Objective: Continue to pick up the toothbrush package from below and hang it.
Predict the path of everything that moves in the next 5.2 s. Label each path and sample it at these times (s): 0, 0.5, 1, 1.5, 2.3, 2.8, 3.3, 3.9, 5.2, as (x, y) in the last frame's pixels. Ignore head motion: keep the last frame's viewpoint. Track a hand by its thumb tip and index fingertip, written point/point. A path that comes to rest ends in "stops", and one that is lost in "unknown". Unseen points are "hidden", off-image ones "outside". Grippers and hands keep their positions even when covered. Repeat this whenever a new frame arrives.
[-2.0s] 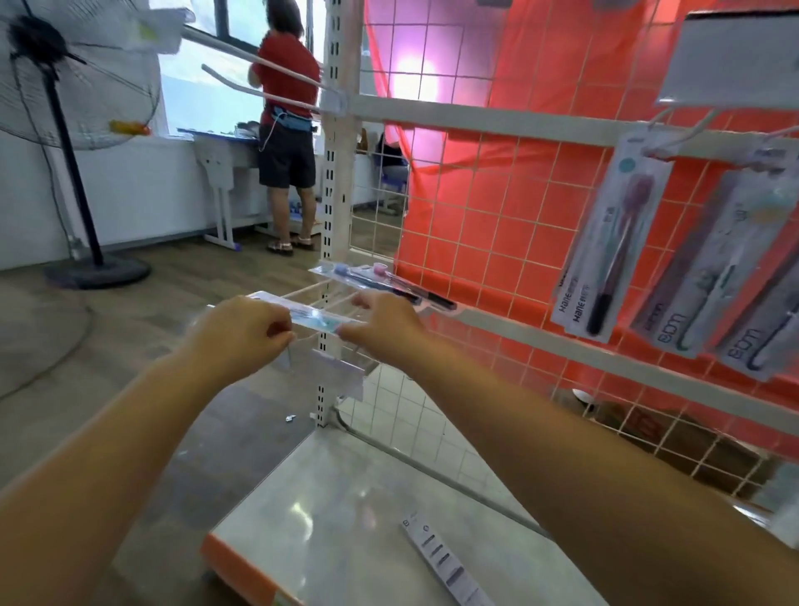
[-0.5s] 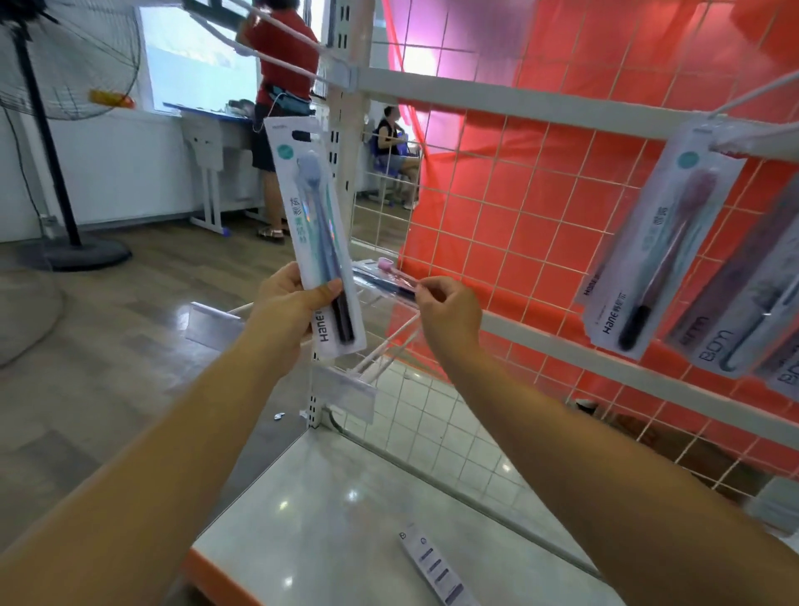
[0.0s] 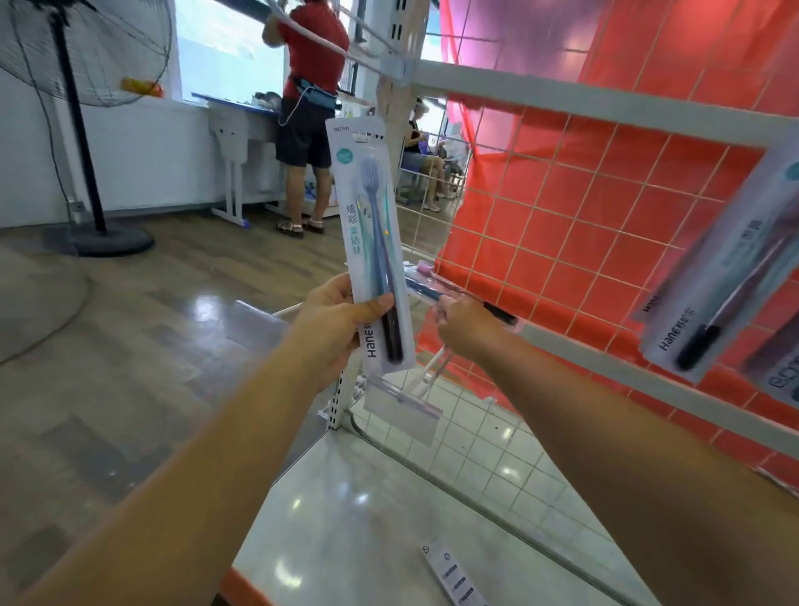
blue toothbrush package: (372, 247) (371, 242) (406, 240) (585, 255) hidden hidden hidden hidden hidden
blue toothbrush package: (424, 289) (430, 318) (435, 318) (596, 276) outside hidden hidden hidden outside
left hand: (391, 300)/(392, 275) (390, 303)/(393, 278) (402, 295)/(408, 272) (482, 310)/(486, 280) outside unknown
right hand: (438, 307)/(439, 308) (427, 320)/(438, 313) (422, 319)/(438, 297) (563, 360)/(584, 326) outside unknown

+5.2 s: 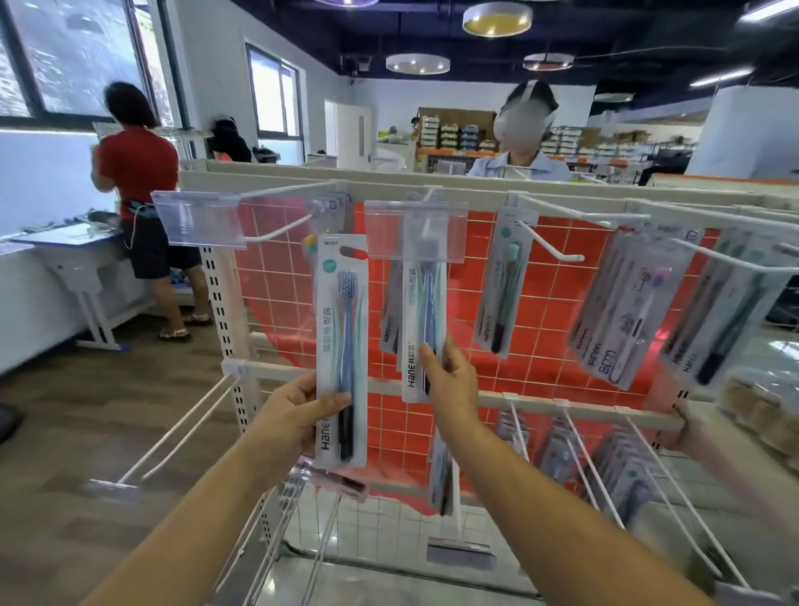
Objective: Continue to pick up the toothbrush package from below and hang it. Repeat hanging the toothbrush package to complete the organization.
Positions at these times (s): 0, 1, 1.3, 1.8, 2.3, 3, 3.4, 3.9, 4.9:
blue toothbrush package: (341, 352) (373, 350) (390, 326) (399, 320) (415, 323) (415, 306) stops
blue toothbrush package: (424, 306) (433, 287) (433, 287) (433, 287) hidden hidden hidden hidden hidden
left hand: (349, 398)/(358, 378) (382, 410)/(379, 386) (347, 420)/(350, 422) (329, 426)/(332, 435) (318, 429)/(318, 443) (317, 435)/(321, 443) (329, 433)/(331, 444) (350, 462)/(350, 468) (222, 509)/(229, 499)
right hand: (421, 342)/(439, 327) (368, 368)/(373, 359) (388, 349)/(388, 342) (408, 344)/(405, 329) (420, 347)/(420, 337) (420, 324)/(423, 318) (436, 388)/(437, 375) (451, 429)/(436, 406) (315, 500)/(310, 475)

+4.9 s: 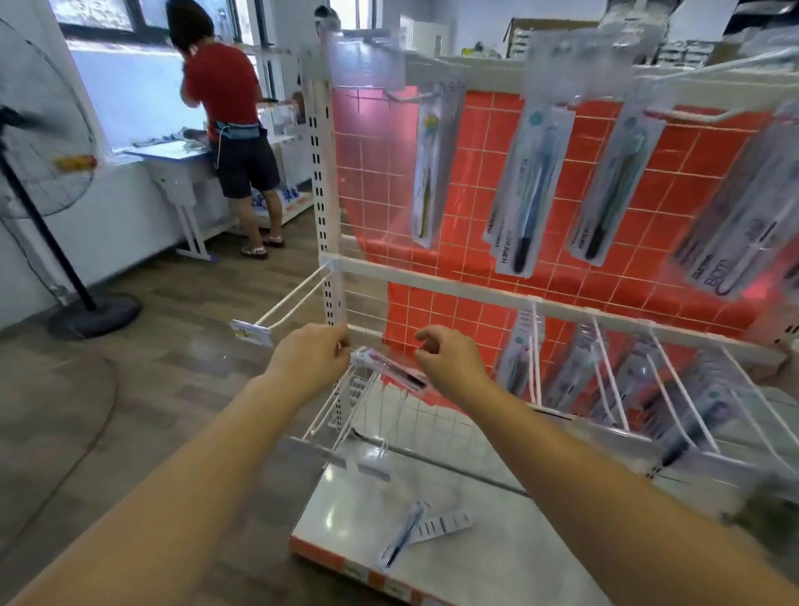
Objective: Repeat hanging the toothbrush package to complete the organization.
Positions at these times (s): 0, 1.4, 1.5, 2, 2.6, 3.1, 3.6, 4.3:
pink toothbrush package: (392, 371) (377, 363) (378, 364) (385, 374) (379, 384) (389, 369) (480, 382) (508, 410)
left hand: (345, 342)/(347, 339) (340, 397)/(346, 394) (343, 395)/(349, 393) (350, 400)/(356, 396) (342, 415)/(350, 411) (369, 409)/(378, 400) (459, 414)/(473, 403) (485, 441)/(497, 423)
right hand: (419, 348)/(413, 331) (394, 378)/(398, 368) (397, 377)/(402, 362) (395, 390)/(408, 375) (380, 408)/(387, 402) (401, 413)/(407, 401) (497, 438)/(510, 420) (515, 461)/(529, 448)

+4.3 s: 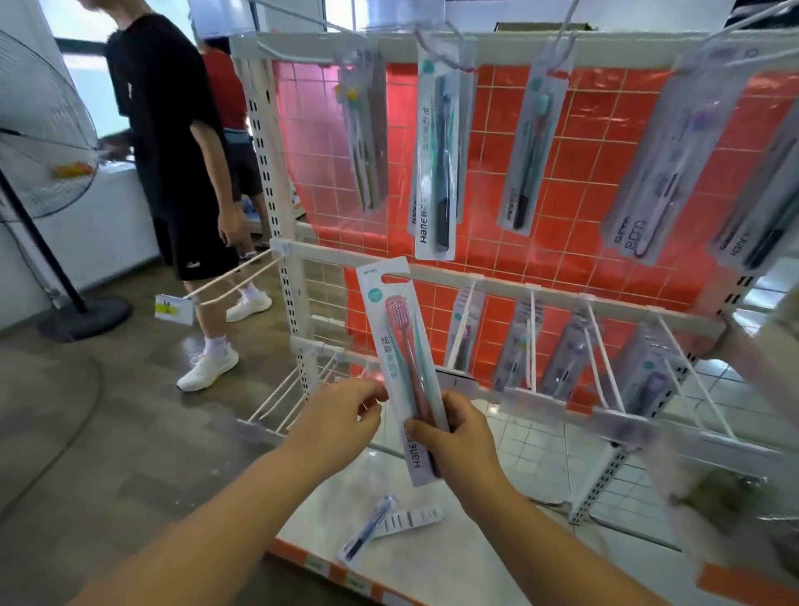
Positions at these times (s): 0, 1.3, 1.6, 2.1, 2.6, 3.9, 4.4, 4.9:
pink toothbrush package: (406, 369) (415, 413) (434, 410) (434, 414) (434, 415) (459, 362) (461, 342) (461, 342)
left hand: (376, 398)/(395, 382) (386, 439)/(395, 436) (387, 439)/(397, 436) (394, 438)/(403, 437) (393, 441)/(403, 438) (408, 411)/(416, 412) (407, 400)/(414, 404) (423, 408)/(430, 407)
right hand: (403, 416)/(415, 401) (413, 453)/(417, 441) (428, 445)/(435, 435) (428, 454)/(437, 440) (426, 455)/(433, 444) (452, 399)/(454, 398) (462, 397)/(479, 400) (462, 419)/(472, 413)

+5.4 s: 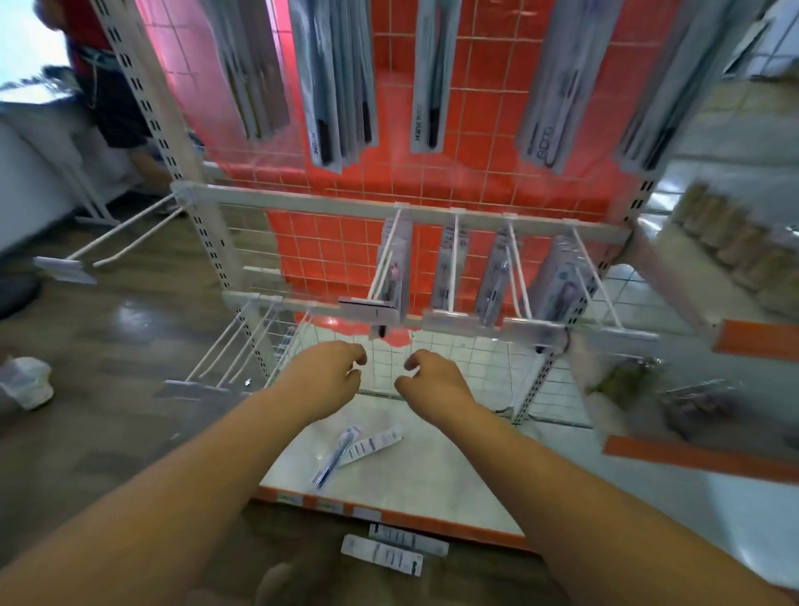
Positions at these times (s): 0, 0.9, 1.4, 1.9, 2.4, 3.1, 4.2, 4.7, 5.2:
green toothbrush package: (433, 75) (433, 75) (433, 75) (433, 75) (433, 75) (440, 49) (435, 68) (427, 85) (429, 93)
green toothbrush package: hidden hidden hidden hidden hidden hidden (441, 62) (424, 70) (417, 73)
left hand: (358, 359)/(365, 349) (305, 206)/(321, 197) (250, 179)/(272, 173) (259, 201)/(281, 194) (327, 167)/(342, 163) (387, 152)/(391, 148) (380, 170)/(388, 164) (335, 184)/(345, 176) (301, 202)/(315, 192)
right hand: (401, 374)/(404, 358) (423, 242)/(413, 239) (388, 191)/(386, 180) (397, 209)/(394, 183) (434, 163)/(430, 146) (405, 65)/(461, 45) (412, 70)/(428, 59) (392, 88)/(408, 67) (380, 92)/(395, 60)

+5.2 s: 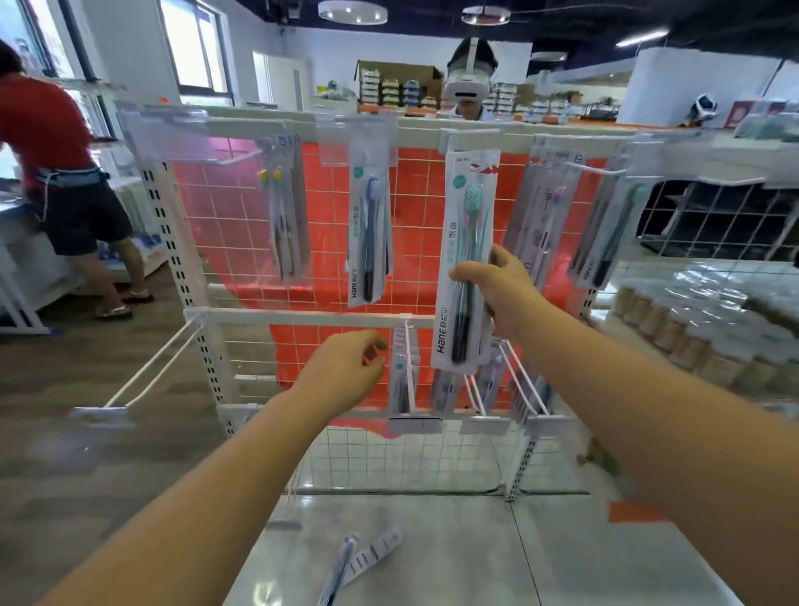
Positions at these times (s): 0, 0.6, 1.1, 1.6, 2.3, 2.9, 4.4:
green toothbrush package: (466, 262) (493, 298) (578, 312) (656, 304) (730, 288) (740, 285) (726, 272)
green toothbrush package: (473, 262) (483, 277) (553, 296) (626, 290) (688, 280) (694, 269) (676, 248)
left hand: (384, 351)/(388, 338) (424, 370)/(430, 356) (512, 352)/(515, 343) (591, 329)/(591, 320) (695, 317)/(683, 303) (694, 323)/(700, 297) (685, 274)/(669, 267)
right hand: (446, 273)/(456, 254) (471, 316)/(479, 285) (548, 334)/(546, 304) (621, 326)/(620, 294) (699, 299)/(682, 286) (696, 309)/(684, 285) (708, 290)/(668, 274)

